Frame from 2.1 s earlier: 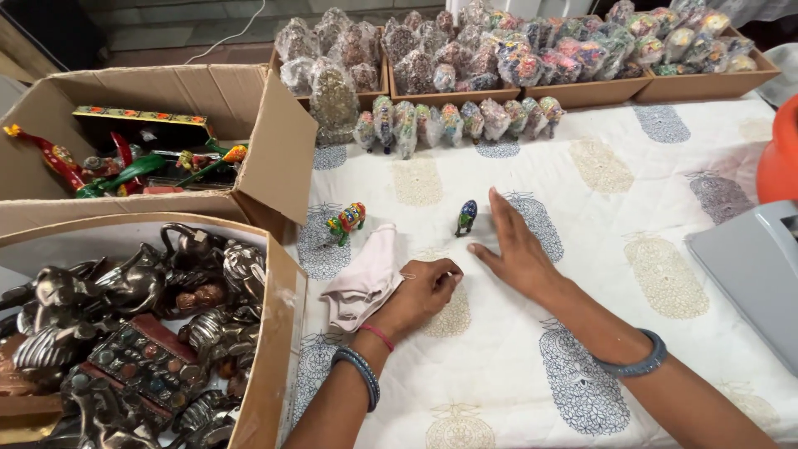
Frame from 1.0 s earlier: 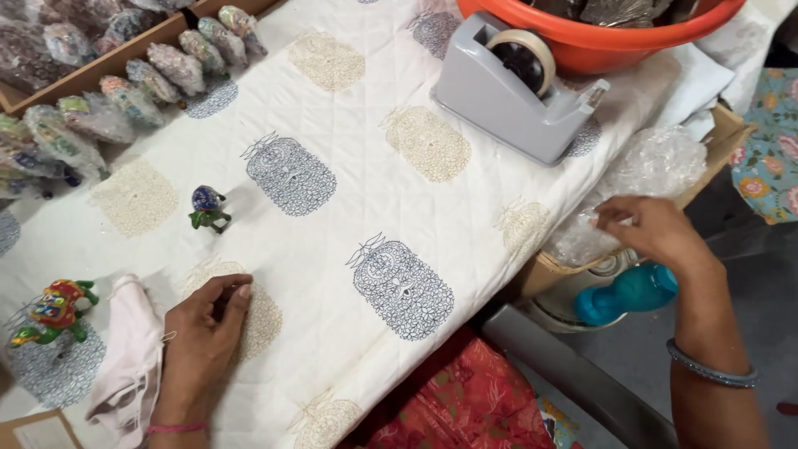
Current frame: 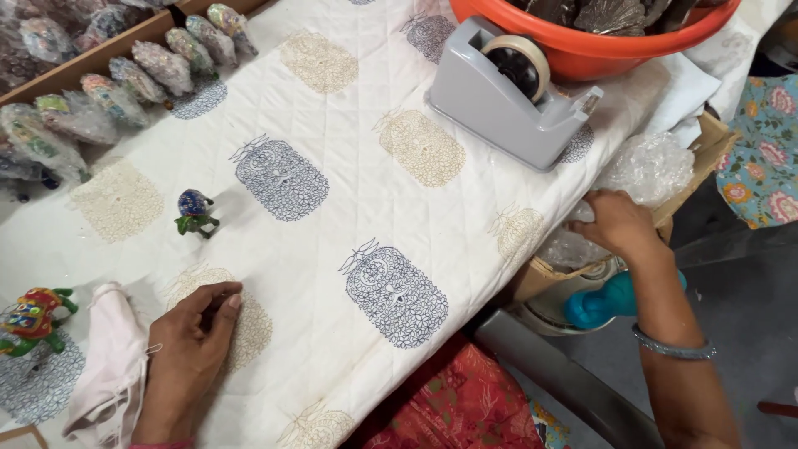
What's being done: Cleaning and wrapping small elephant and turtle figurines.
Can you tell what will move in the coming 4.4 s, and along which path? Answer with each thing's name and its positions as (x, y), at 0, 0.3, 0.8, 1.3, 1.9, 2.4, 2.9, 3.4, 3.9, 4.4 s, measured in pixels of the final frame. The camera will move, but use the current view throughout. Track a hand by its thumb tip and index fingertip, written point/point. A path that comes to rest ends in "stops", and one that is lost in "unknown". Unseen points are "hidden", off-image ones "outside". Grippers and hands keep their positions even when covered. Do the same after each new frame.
clear bubble wrap sheet: (574, 239) (601, 221) (402, 253) (277, 316) (262, 295) (286, 306) (244, 296) (233, 297) (254, 294) (256, 295)
left hand: (237, 300)/(235, 290) (230, 303)/(229, 290) (238, 324)/(220, 280) (180, 313)/(174, 309) (122, 314)/(127, 309) (208, 307)/(201, 288) (130, 303)/(153, 324) (116, 302)/(142, 331) (90, 328)/(31, 310) (271, 312)/(199, 264)
right hand: (569, 226)/(580, 204) (625, 195)/(632, 190) (381, 197)/(376, 204) (244, 260)/(243, 256) (266, 227)/(258, 228) (254, 257)/(259, 259) (275, 224)/(271, 218) (237, 228)/(233, 203) (259, 267)/(241, 247) (252, 266)/(238, 248)

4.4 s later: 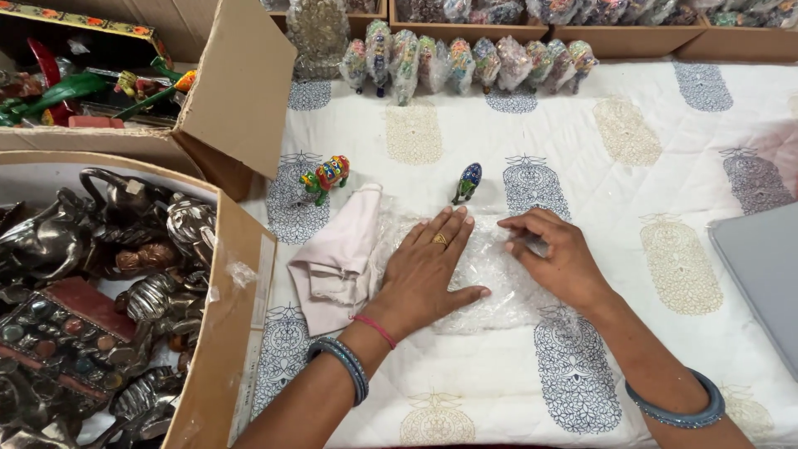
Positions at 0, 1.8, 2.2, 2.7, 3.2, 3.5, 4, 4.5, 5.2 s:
small blue and green elephant figurine: (468, 182) (468, 182) (468, 182) (468, 182) (468, 182) (468, 182) (481, 176) (514, 180) (482, 224)
clear bubble wrap sheet: (486, 272) (487, 268) (482, 262) (557, 292) (537, 268) (520, 258) (517, 254) (480, 247) (479, 246)
left hand: (488, 294)/(467, 218) (491, 292)/(473, 221) (488, 274)/(476, 229) (480, 278)/(495, 234) (458, 259)/(462, 252) (443, 247)/(439, 238) (447, 228)/(434, 255) (410, 203)/(402, 210) (405, 201)/(380, 160)
right hand: (502, 250)/(500, 229) (692, 361)/(708, 312) (543, 313)/(529, 287) (614, 222)/(603, 219) (558, 214)/(563, 220) (571, 181)/(572, 150) (462, 190)/(471, 153) (500, 190)/(512, 151) (455, 247)/(478, 208)

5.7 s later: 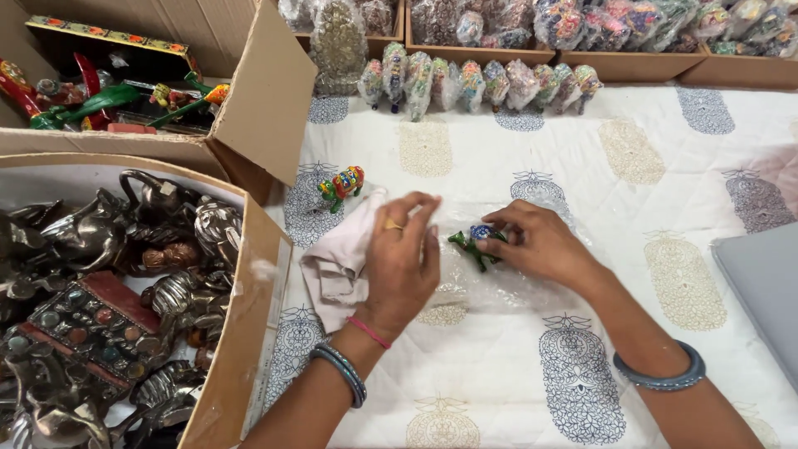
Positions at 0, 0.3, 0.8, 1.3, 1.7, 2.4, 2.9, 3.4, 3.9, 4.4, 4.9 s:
small blue and green elephant figurine: (479, 242) (483, 235) (475, 242) (475, 242) (475, 242) (478, 248) (492, 219) (491, 218) (496, 218) (502, 215) (492, 214)
clear bubble wrap sheet: (486, 259) (486, 259) (486, 259) (484, 254) (479, 259) (484, 263) (475, 240) (487, 237) (509, 241) (524, 242) (520, 242)
left hand: (432, 229)/(436, 200) (460, 254)/(460, 232) (468, 274)/(458, 217) (470, 274)/(459, 219) (452, 251)/(452, 194) (465, 279)/(476, 248) (441, 244)/(444, 226) (434, 188)/(389, 149) (460, 216)/(464, 210) (493, 237)/(497, 228) (500, 264)/(499, 237)
right hand: (479, 251)/(486, 223) (475, 261)/(480, 221) (494, 217)/(507, 197) (496, 218)/(502, 195) (503, 250)/(498, 242) (500, 249)/(506, 224) (502, 232)/(502, 208) (502, 231)/(504, 208) (505, 229)/(506, 206) (503, 228)/(505, 206) (509, 215)/(502, 204)

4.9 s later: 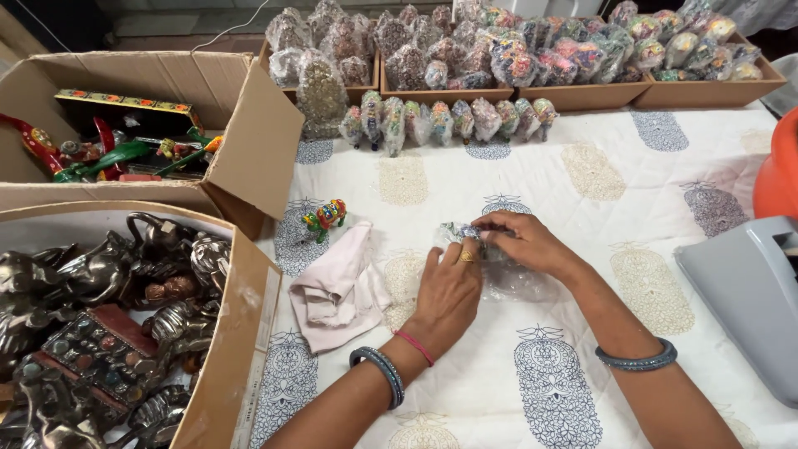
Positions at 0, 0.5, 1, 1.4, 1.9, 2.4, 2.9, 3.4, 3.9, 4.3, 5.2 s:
small blue and green elephant figurine: (464, 237) (464, 238) (465, 239) (464, 238) (455, 239) (462, 238) (449, 226) (427, 219) (422, 218) (416, 217) (409, 217)
clear bubble wrap sheet: (489, 259) (482, 261) (475, 258) (471, 258) (479, 259) (478, 258) (459, 240) (441, 234) (428, 232) (437, 238) (433, 238)
left hand: (475, 282)/(472, 257) (469, 246)/(459, 223) (455, 240)/(431, 225) (446, 241)/(439, 237) (472, 284)/(476, 249) (465, 245)/(459, 235) (460, 240)/(454, 229) (438, 229)/(428, 220) (436, 228)/(427, 213) (432, 225)/(420, 208) (428, 223)/(412, 210)
right hand: (480, 237)/(474, 228) (471, 243)/(473, 230) (471, 250)/(473, 228) (466, 248)/(474, 227) (476, 241)/(470, 230) (471, 248)/(468, 225) (463, 241)/(466, 211) (461, 245)/(462, 233) (440, 269)/(438, 248) (485, 233)/(484, 238) (441, 265)/(453, 228)

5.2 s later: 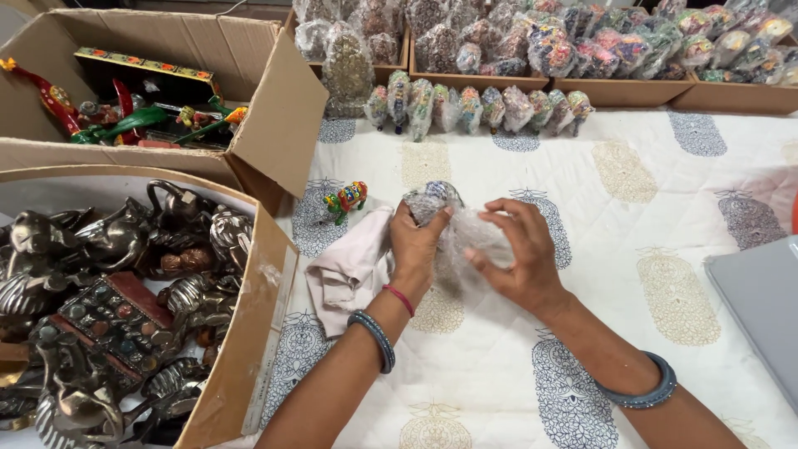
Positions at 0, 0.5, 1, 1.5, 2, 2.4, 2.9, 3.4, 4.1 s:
small blue and green elephant figurine: (433, 203) (437, 206) (435, 208) (441, 206) (443, 207) (436, 208) (445, 212) (447, 212) (452, 215)
left hand: (452, 210)/(436, 196) (454, 213)/(437, 201) (452, 215)/(436, 204) (457, 214)/(442, 198) (457, 216)/(441, 202) (451, 216)/(439, 199) (457, 221)/(447, 205) stops
right hand: (465, 256)/(480, 218) (467, 246)/(480, 229) (476, 251)/(469, 240) (466, 247)/(484, 201) (468, 252)/(462, 233) (494, 260)/(467, 231) (468, 273)/(462, 257) (494, 255)/(481, 247) (475, 249)/(474, 225)

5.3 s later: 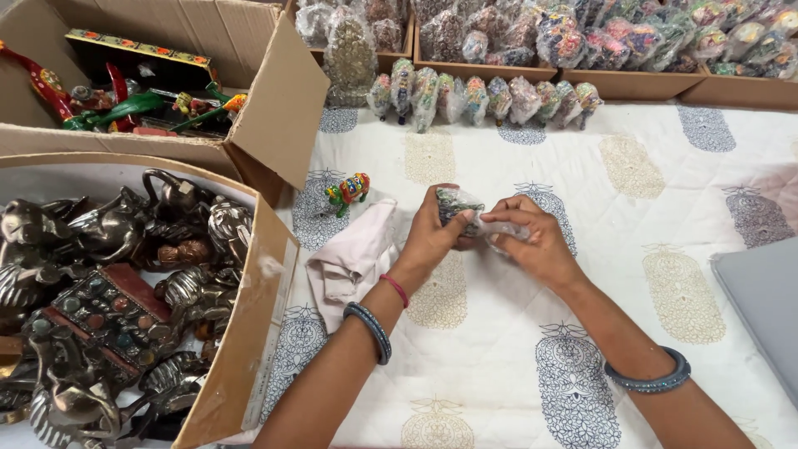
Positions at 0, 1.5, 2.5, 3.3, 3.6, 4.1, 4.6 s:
small blue and green elephant figurine: (459, 211) (459, 221) (453, 214) (466, 220) (456, 219) (473, 225) (488, 212)
left hand: (470, 211)/(458, 190) (464, 206)/(466, 191) (462, 211)/(453, 185) (472, 212)/(468, 196) (462, 208)/(456, 191) (477, 208)/(477, 201) (481, 218)/(469, 180)
right hand: (492, 240)/(483, 221) (479, 248)/(475, 220) (483, 240)/(482, 227) (487, 243)/(489, 222) (483, 239)/(476, 230) (488, 244)/(488, 230) (500, 227)/(502, 218)

